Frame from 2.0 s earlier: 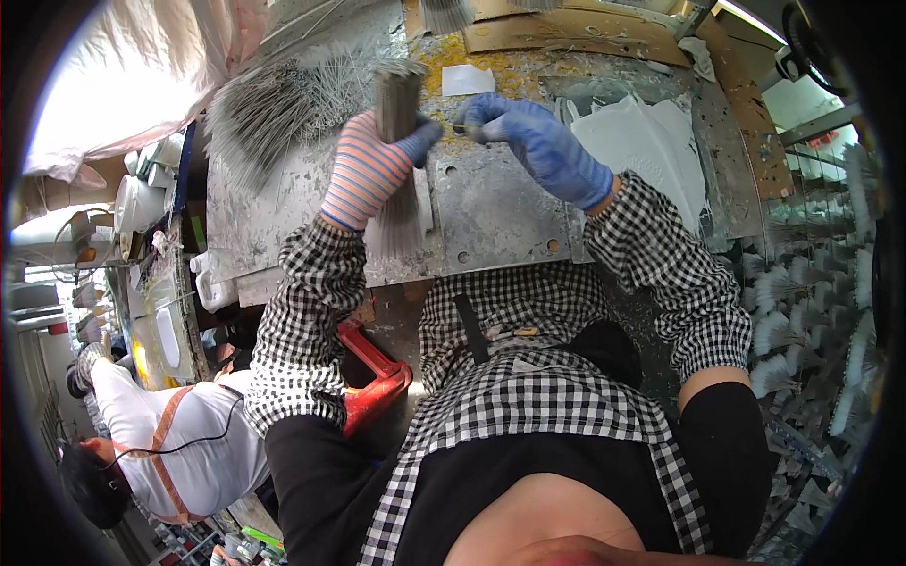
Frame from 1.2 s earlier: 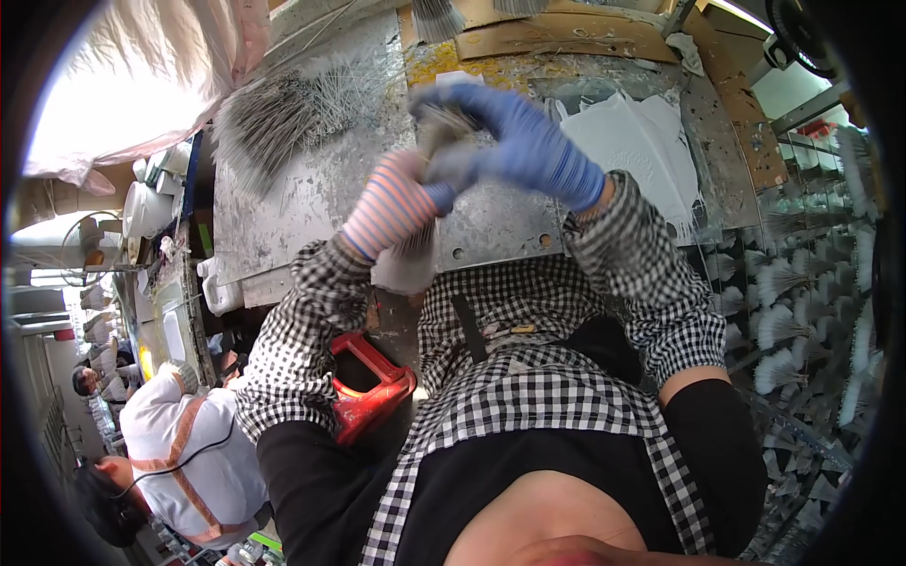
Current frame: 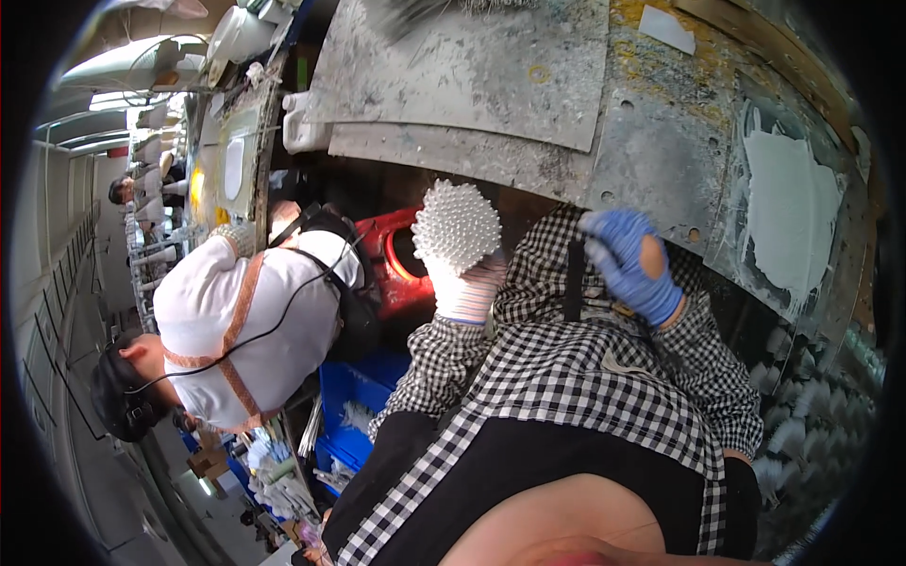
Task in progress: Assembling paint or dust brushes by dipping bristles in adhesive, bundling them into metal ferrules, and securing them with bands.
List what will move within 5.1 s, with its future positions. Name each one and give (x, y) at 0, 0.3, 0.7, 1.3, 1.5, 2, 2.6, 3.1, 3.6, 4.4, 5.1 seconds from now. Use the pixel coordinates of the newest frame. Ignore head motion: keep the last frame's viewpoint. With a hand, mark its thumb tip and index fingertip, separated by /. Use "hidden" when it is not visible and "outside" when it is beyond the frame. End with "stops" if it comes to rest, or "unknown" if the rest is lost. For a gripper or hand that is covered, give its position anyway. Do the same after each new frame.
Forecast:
banded grey bristle bundle: (457, 231) (485, 234) (500, 230) (685, 171) (741, 191) (710, 174) (711, 167) (759, 225) (774, 200) (785, 185) (779, 177)
yellow rubber band: hidden hidden hidden (692, 300) hidden hidden hidden hidden (820, 134) hidden hidden
left hand: (478, 231)/(464, 205) (486, 238)/(495, 212) (488, 230)/(504, 207) (637, 237)/(673, 233) (627, 232)/(647, 205) (716, 231)/(728, 166) (725, 234)/(736, 176) (746, 178)/(752, 158) (794, 225)/(797, 197) (837, 191)/(828, 134) (849, 157)/(844, 131)
right hand: (593, 253)/(586, 230) (613, 199)/(612, 191) (612, 202)/(610, 195) (695, 191)/(643, 156) (652, 190)/(656, 138) (654, 184)/(678, 140) (633, 181)/(652, 142) (786, 153)/(787, 137) (846, 241)/(861, 221) (780, 240)/(782, 220) (788, 213)/(790, 205)

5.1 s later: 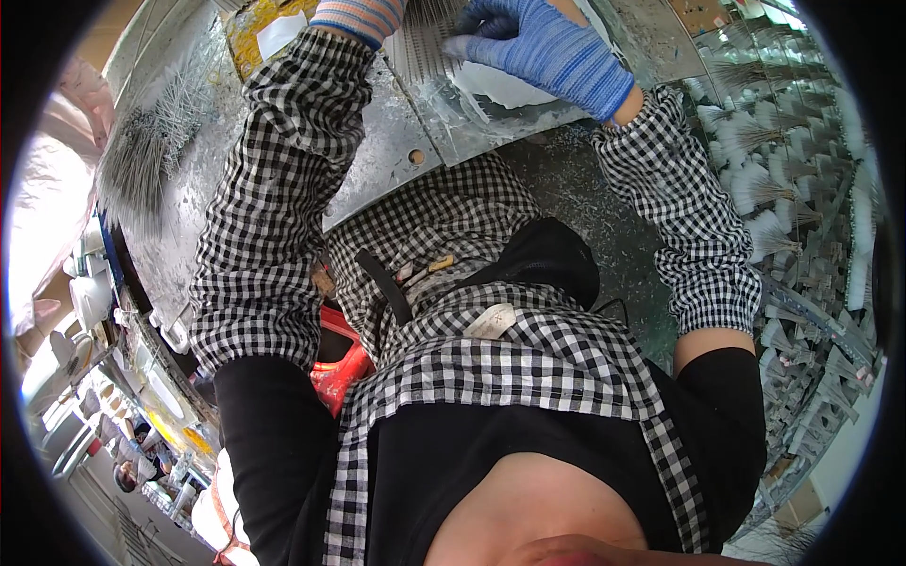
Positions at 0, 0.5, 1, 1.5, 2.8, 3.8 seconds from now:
banded grey bristle bundle: (425, 28) (454, 15) (561, 26) (500, 11) (650, 32) hidden
banded grey bristle bundle: outside outside outside outside outside (138, 144)
left hand: outside outside (548, 13)/outside (487, 21)/(512, 1) outside (112, 120)/(129, 114)
right hand: (459, 44)/(473, 30) (490, 25)/(502, 8) (499, 51)/(498, 22) (499, 72)/(509, 46) (667, 76)/(688, 45) outside

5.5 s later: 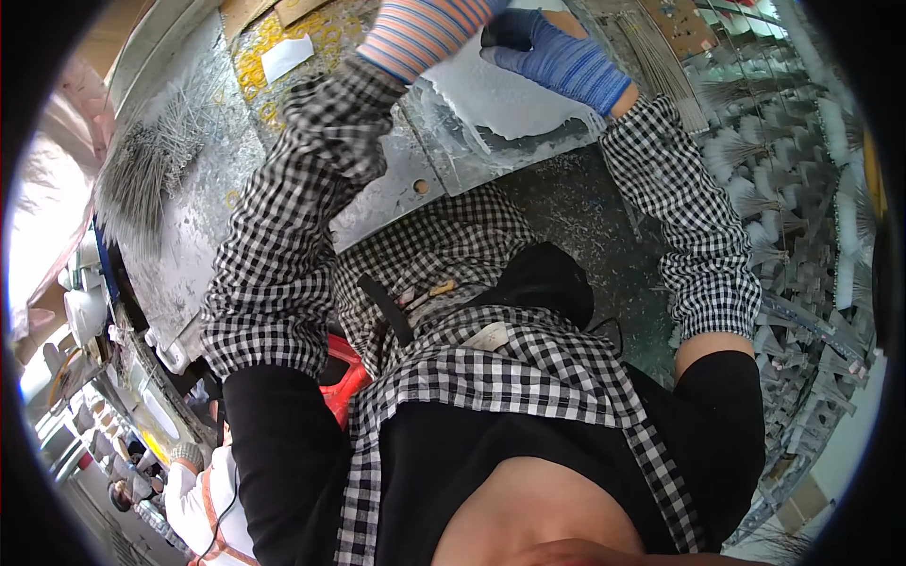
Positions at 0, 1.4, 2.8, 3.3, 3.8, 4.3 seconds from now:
banded grey bristle bundle: hidden (245, 144) (76, 112) hidden outside outside
left hand: outside (353, 149)/(353, 142) (98, 57)/(97, 59) unknown
right hand: (493, 54)/(499, 32) (464, 35)/(458, 18) unknown

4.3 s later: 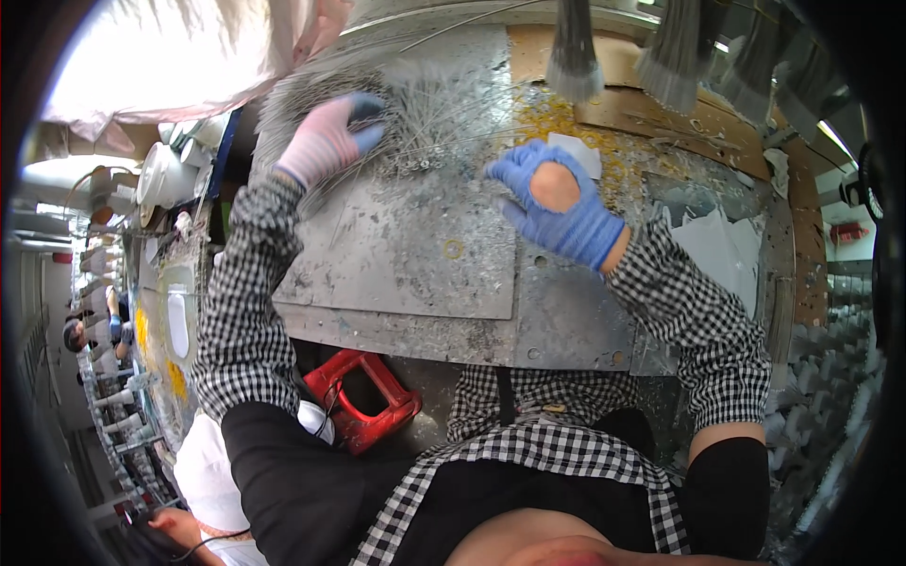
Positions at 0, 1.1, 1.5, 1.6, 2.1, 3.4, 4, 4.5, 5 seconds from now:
bunch of grey bristles: hidden (300, 195) (342, 246) (332, 254) (352, 267) hidden (557, 289) (549, 338) (549, 324)
left hand: (388, 130)/(385, 101) (305, 212)/(303, 173) (333, 263)/(330, 228) (329, 266)/(329, 233) (348, 282)/(347, 249) (607, 293)/(620, 261) (600, 303)/(583, 264) (550, 319)/(565, 298) (544, 392)/(549, 360)
right hand: (509, 199)/(497, 174) (407, 153)/(400, 136) (397, 138)/(385, 124) (371, 159)/(355, 147) (345, 194)/(340, 189) (522, 331)/(498, 249) (535, 356)/(578, 270) (552, 334)/(575, 284) (542, 400)/(559, 351)

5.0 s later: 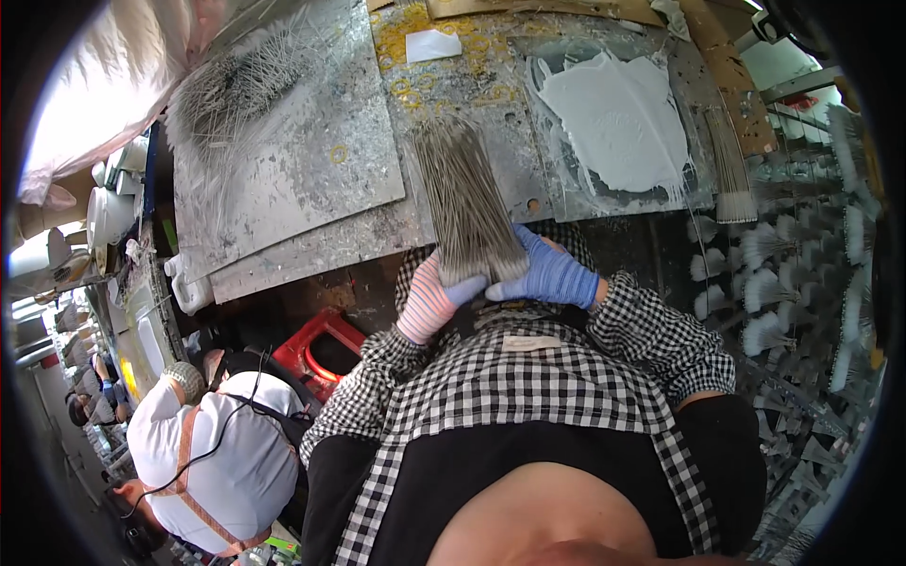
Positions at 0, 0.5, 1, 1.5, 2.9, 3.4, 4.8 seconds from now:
bunch of grey bristles: (466, 205) (475, 210) (479, 206) (485, 215) (482, 118) (476, 180) (498, 133)
left hand: (484, 278)/(479, 244) (388, 292)/(384, 299) (494, 278)/(493, 262) (524, 297)/(513, 257) (518, 132)/(507, 107) (491, 122)/(479, 76) (503, 100)/(521, 74)
right hand: (488, 291)/(493, 237) (570, 256)/(566, 234) (485, 283)/(492, 261) (486, 300)/(482, 273) (403, 143)/(370, 92) (363, 183)/(317, 48) (451, 163)/(455, 130)

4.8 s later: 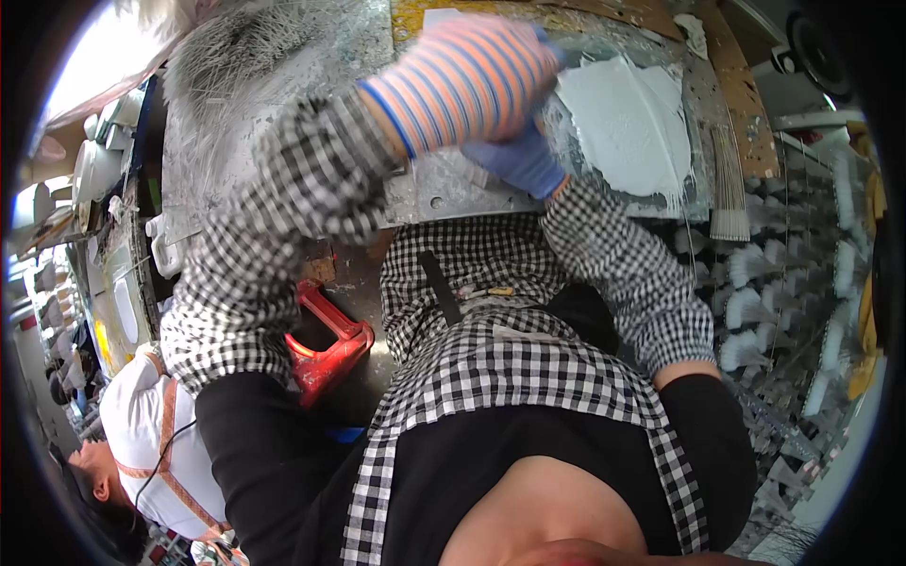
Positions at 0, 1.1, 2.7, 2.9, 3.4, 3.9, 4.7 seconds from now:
bunch of grey bristles: (521, 120) (637, 135) (665, 153) (662, 150) (626, 131) (296, 134) (374, 102)
yellow rubber band: hidden hidden hidden hidden hidden (430, 81) (453, 71)
left hand: (537, 88)/(559, 65) (687, 117)/(684, 107) (697, 128)/(695, 122) (706, 140)/(708, 134) (636, 167)/(657, 107) (336, 147)/(334, 141) (433, 61)/(414, 64)
right hand: (463, 143)/(473, 110) (608, 129)/(635, 108) (597, 132)/(625, 107) (610, 148)/(639, 123) (540, 134)/(547, 94) (439, 86)/(440, 78) (512, 50)/(477, 50)

